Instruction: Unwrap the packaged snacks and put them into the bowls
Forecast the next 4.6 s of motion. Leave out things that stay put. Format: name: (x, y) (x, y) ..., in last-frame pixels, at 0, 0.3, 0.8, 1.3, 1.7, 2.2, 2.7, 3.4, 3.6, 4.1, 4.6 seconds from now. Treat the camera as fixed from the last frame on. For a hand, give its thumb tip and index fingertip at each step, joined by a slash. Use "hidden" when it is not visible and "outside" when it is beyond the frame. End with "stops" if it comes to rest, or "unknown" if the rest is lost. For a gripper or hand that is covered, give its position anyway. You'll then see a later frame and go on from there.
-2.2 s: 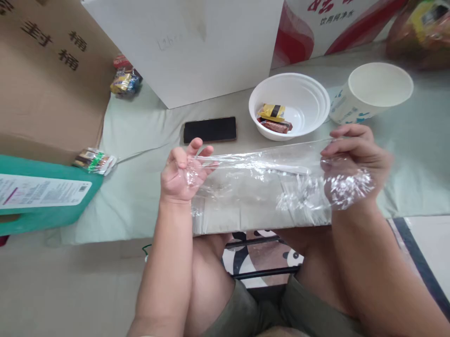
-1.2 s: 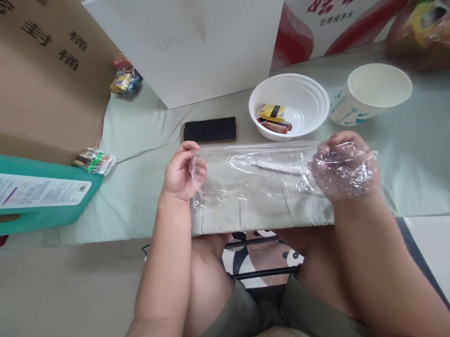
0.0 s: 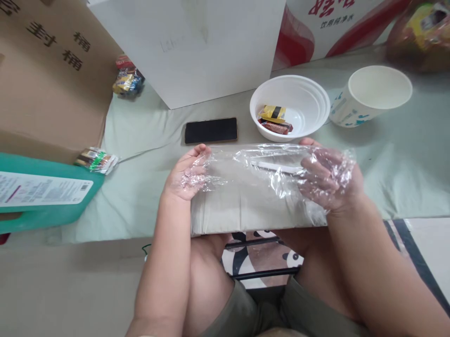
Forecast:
clear plastic wrap: (266, 173) (266, 185) (258, 192) (234, 171) (238, 162) (243, 182) (240, 155) (252, 195) (250, 193) (257, 191) (254, 185)
left hand: (205, 160)/(202, 149) (211, 166)/(211, 152) (189, 144)/(202, 145) (197, 139)/(232, 161) (208, 164)/(237, 160) (248, 179)/(246, 177) (241, 170)/(236, 170) (238, 174)/(232, 178) (239, 175)/(235, 180) (245, 175)/(244, 174) (248, 178)/(244, 167)
right hand: (317, 150)/(305, 146) (284, 172)/(279, 140) (293, 197)/(270, 188) (288, 195)/(262, 180) (302, 169)/(260, 172) (263, 193)/(247, 162) (280, 180)/(273, 180) (282, 168)/(276, 173) (287, 166)/(265, 159) (265, 175)/(266, 166) (266, 171)/(270, 174)

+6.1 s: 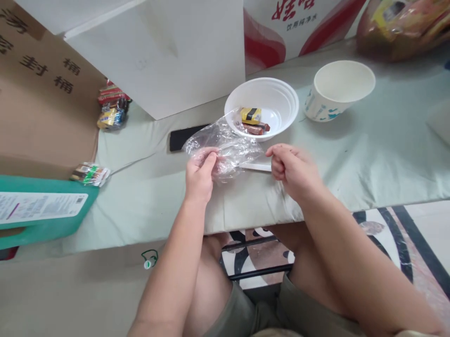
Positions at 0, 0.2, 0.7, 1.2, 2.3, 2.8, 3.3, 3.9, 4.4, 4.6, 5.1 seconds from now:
clear plastic wrap: (225, 148) (234, 159) (272, 146) (294, 144) (365, 75) (384, 86) hidden hidden hidden hidden hidden
bundle of yellow and blue snack packets: (110, 117) (110, 117) (110, 117) (110, 117) (110, 117) (110, 117) (110, 117) (110, 117) (111, 134) (124, 143) (231, 172)
left hand: (220, 153)/(216, 153) (229, 160)/(228, 159) (259, 145)/(248, 144) (282, 132)/(271, 144) (342, 78)/(364, 74) (387, 29)/(393, 40) (230, 175)/(204, 188) (133, 171)/(135, 186) (124, 171)/(127, 187) (123, 171)/(127, 188) (193, 163)/(194, 159)
right hand: (267, 148)/(268, 156) (267, 147)/(267, 156) (322, 121)/(289, 127) (318, 129)/(309, 134) (343, 118)/(334, 118) (361, 120)/(356, 121) (268, 161)/(283, 170) (124, 150)/(119, 149) (116, 139)/(102, 132) (124, 148)/(111, 140) (225, 172)/(230, 168)

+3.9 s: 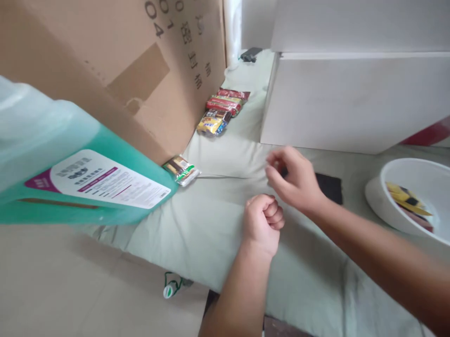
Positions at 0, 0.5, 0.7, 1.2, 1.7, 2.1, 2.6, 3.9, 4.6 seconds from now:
bundle of yellow and blue snack packets: (212, 124) (210, 131) (221, 145) (400, 262) (371, 216) (354, 204) (390, 225) (383, 254) (402, 272)
white utility knife: (424, 265) (424, 265) (424, 265) (424, 265) (403, 260) (420, 260) (425, 260) outside outside
left hand: (276, 201)/(259, 214) (258, 193)/(243, 207) (267, 196)/(249, 212) (403, 247)/(375, 229) (416, 227)/(381, 208) (382, 202)/(368, 195) (436, 232)/(400, 210) (387, 251)/(382, 248) (415, 264)/(415, 271)
right hand: (267, 169)/(266, 167) (216, 138)/(206, 127) (225, 151)/(214, 138) (429, 274)/(402, 257) (422, 271)/(411, 258) (435, 278)/(425, 275) (433, 281)/(429, 290) (408, 280)/(412, 261) (408, 278)/(404, 255)

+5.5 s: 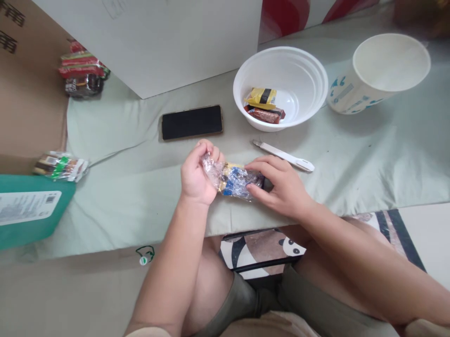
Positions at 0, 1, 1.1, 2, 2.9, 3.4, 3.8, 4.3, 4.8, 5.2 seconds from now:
bundle of yellow and blue snack packets: (238, 181) (242, 183) (242, 182) (242, 182) (249, 180) (252, 175) (250, 174) (246, 162) (241, 171) (240, 172)
clear plastic wrap: (214, 170) (223, 176) (222, 176) (230, 178) (242, 177) (247, 175) (247, 174) (248, 162) (238, 177) (235, 190)
left hand: (204, 133)/(205, 155) (210, 141)/(209, 159) (211, 142)/(208, 159) (203, 140)/(200, 160) (193, 144)/(192, 158) (229, 165)/(229, 157) (223, 157)/(226, 164) (207, 165)/(211, 167) (234, 205)/(233, 214) (221, 185)/(226, 157)
right hand: (248, 183)/(242, 173) (257, 176)/(243, 179) (258, 175)/(246, 178) (268, 173)/(265, 182) (285, 159)/(293, 181) (266, 182)/(261, 160) (273, 168)/(268, 170) (283, 170)/(280, 173) (276, 179)/(295, 195) (253, 192)/(247, 199)

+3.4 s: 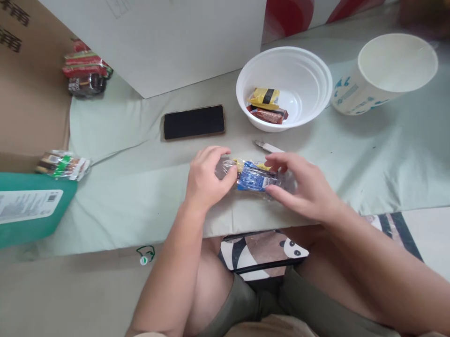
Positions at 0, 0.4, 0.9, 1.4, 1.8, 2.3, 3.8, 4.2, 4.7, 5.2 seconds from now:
bundle of yellow and blue snack packets: (255, 176) (252, 175) (249, 163) (243, 171) (242, 172) (245, 166) (265, 182) (274, 178) outside (363, 115)
clear plastic wrap: (250, 176) (250, 175) (251, 162) (241, 177) (238, 191) (239, 194) (239, 194) (236, 201) (252, 190) (244, 185)
left hand: (231, 166)/(231, 158) (226, 158)/(229, 164) (209, 165)/(214, 167) (237, 206)/(235, 215) (223, 186)/(228, 157) (226, 173)/(223, 161) (244, 163)/(244, 158) (209, 153)/(200, 172) (206, 150)/(201, 161) (202, 152)/(197, 165)
right hand: (269, 183)/(263, 161) (276, 169)/(270, 171) (287, 171)/(283, 174) (278, 180)/(298, 196) (256, 193)/(249, 200) (257, 187)/(243, 172) (258, 184)/(260, 163) (253, 186)/(258, 162) outside unknown

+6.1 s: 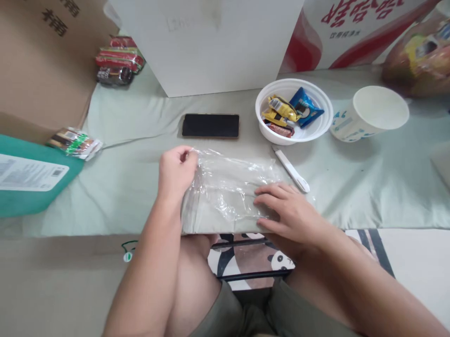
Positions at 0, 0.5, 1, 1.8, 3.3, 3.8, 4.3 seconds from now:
clear plastic wrap: (236, 187) (255, 194) (260, 193) (259, 173) (240, 180) (254, 183) (246, 179)
left hand: (195, 155)/(198, 160) (225, 156)/(224, 160) (220, 158)/(216, 159) (199, 142)/(197, 139) (199, 181)/(199, 186) (182, 173)/(187, 169) (194, 153)/(190, 148)
right hand: (259, 216)/(254, 204) (286, 183)/(301, 151) (314, 161)/(321, 166) (269, 243)/(260, 233) (275, 210)/(276, 206) (293, 174)/(297, 181) (286, 182)/(290, 173)

